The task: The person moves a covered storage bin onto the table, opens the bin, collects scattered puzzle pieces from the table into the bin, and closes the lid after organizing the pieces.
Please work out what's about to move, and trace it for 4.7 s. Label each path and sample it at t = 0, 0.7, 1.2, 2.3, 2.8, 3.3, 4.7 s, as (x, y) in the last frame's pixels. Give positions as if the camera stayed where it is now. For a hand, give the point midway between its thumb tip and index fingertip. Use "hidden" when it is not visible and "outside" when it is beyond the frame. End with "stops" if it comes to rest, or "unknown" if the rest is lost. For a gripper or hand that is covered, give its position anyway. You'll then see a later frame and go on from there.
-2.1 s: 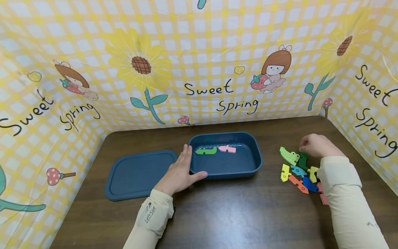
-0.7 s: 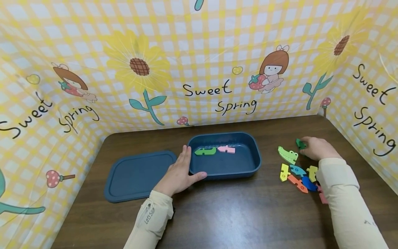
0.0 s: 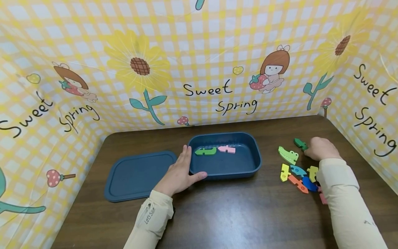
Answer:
dark green puzzle piece: (301, 145) (300, 143) (299, 137) (273, 125) (257, 124) (242, 127) (208, 139)
right hand: (301, 153) (301, 149) (295, 141) (270, 127) (253, 127) (238, 129) (206, 140)

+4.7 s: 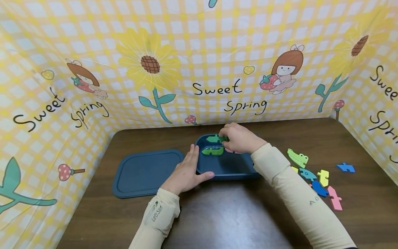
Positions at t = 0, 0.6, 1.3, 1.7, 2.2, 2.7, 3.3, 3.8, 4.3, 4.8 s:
dark green puzzle piece: (216, 139) (212, 145) (210, 151) (211, 155) (211, 160) (211, 160) (209, 159) (214, 158) stops
right hand: (214, 140) (209, 145) (207, 151) (209, 155) (209, 159) (208, 159) (206, 157) (216, 139) (238, 131) (265, 136)

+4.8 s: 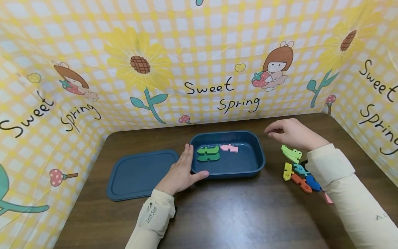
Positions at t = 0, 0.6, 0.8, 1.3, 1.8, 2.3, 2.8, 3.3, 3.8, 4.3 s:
yellow puzzle piece: (287, 172) (287, 172) (287, 172) (280, 167) (279, 165) (278, 161) (276, 155) (276, 146) (270, 142) (256, 139)
right hand: (259, 134) (275, 161) (277, 165) (274, 164) (275, 168) (273, 162) (270, 157) (271, 148) (266, 144) (252, 140)

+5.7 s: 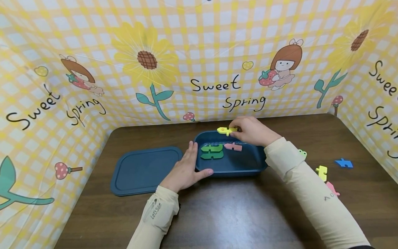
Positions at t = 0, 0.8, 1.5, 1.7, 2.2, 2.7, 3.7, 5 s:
yellow puzzle piece: (227, 131) (227, 144) (231, 152) stops
right hand: (222, 132) (225, 145) (230, 152) (229, 153) (225, 142) (240, 126) (289, 146) (318, 168)

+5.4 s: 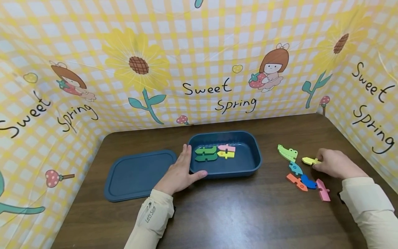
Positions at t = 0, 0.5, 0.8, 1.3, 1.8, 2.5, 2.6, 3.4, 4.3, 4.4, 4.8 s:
pale yellow puzzle piece: (311, 162) (302, 148) (291, 144) (285, 145) (287, 152) (288, 152) (289, 153) (285, 145) (259, 126) (256, 126) (245, 124)
right hand: (308, 164) (297, 151) (288, 149) (282, 150) (285, 154) (285, 150) (287, 151) (282, 147) (256, 131) (253, 130) (243, 130)

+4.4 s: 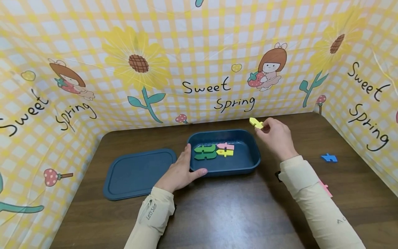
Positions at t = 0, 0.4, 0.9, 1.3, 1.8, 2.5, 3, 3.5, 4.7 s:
pale yellow puzzle piece: (256, 123) (246, 122) (240, 121) (239, 125) (240, 127) (240, 133) (242, 140) hidden (243, 151)
right hand: (252, 129) (242, 129) (236, 128) (234, 131) (234, 133) (234, 139) (236, 143) (235, 144) (242, 139)

